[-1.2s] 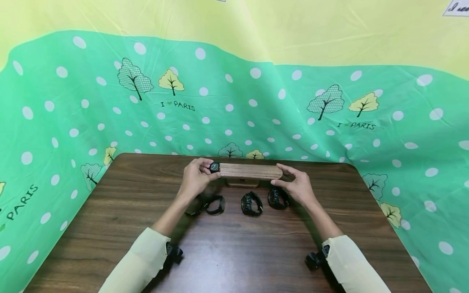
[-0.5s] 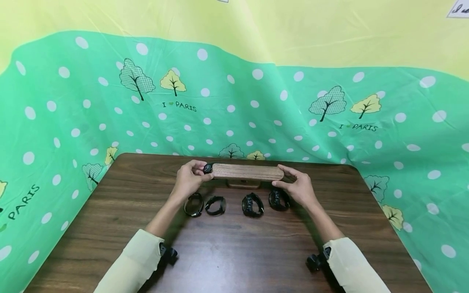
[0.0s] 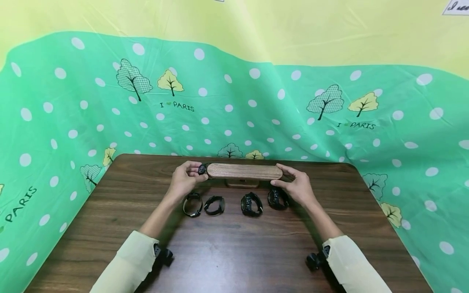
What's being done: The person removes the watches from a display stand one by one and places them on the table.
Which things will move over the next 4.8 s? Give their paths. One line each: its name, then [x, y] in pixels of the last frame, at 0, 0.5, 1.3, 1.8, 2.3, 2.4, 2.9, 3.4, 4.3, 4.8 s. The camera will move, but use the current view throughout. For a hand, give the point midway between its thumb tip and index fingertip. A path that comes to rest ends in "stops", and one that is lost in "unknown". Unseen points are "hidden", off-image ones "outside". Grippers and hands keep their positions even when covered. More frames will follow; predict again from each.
black metal-band wristwatch: [204, 171] [200, 172] [198, 176] [196, 179] [199, 184] [200, 185] [207, 193] [220, 205] [231, 218] [232, 222]
left hand: [210, 172] [206, 173] [200, 177] [197, 179] [199, 184] [199, 185] [206, 193] [219, 205] [230, 218] [232, 221]

